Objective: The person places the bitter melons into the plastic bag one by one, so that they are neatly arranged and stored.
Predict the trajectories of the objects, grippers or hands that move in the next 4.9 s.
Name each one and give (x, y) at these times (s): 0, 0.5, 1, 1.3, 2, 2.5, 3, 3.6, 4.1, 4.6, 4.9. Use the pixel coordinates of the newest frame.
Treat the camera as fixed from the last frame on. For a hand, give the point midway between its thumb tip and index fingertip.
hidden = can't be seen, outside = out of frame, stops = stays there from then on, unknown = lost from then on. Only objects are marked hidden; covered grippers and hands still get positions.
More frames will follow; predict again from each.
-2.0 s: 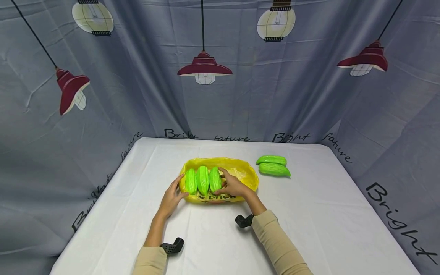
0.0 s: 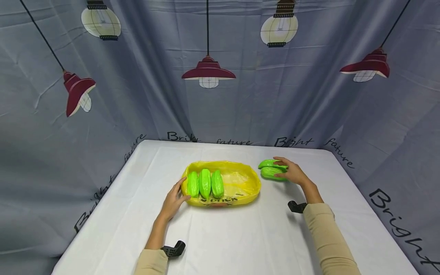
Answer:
green bitter melon: (276, 173) (276, 174) (275, 174) (275, 177) (273, 180) (271, 182) (266, 173) (248, 166) (235, 173) (230, 179) (228, 182)
right hand: (278, 167) (279, 172) (279, 175) (278, 176) (276, 178) (275, 179) (271, 171) (253, 165) (239, 171) (233, 176) (232, 178)

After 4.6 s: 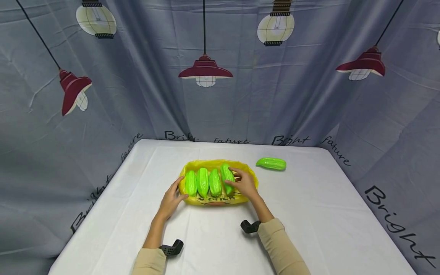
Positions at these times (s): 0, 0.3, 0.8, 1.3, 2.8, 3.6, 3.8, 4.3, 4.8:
right hand: (231, 175) (229, 177) (229, 177) (230, 177) (241, 167) (272, 152) (273, 157) (274, 162) (275, 164)

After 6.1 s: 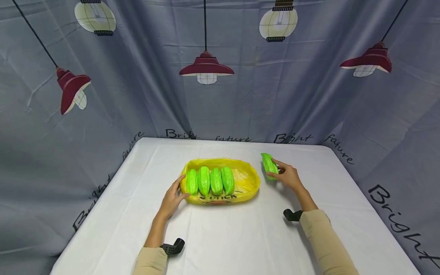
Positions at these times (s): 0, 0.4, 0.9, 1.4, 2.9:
green bitter melon: (269, 167) (264, 162) (250, 162) (242, 172) (239, 179)
right hand: (274, 166) (267, 164) (254, 164) (245, 173) (243, 179)

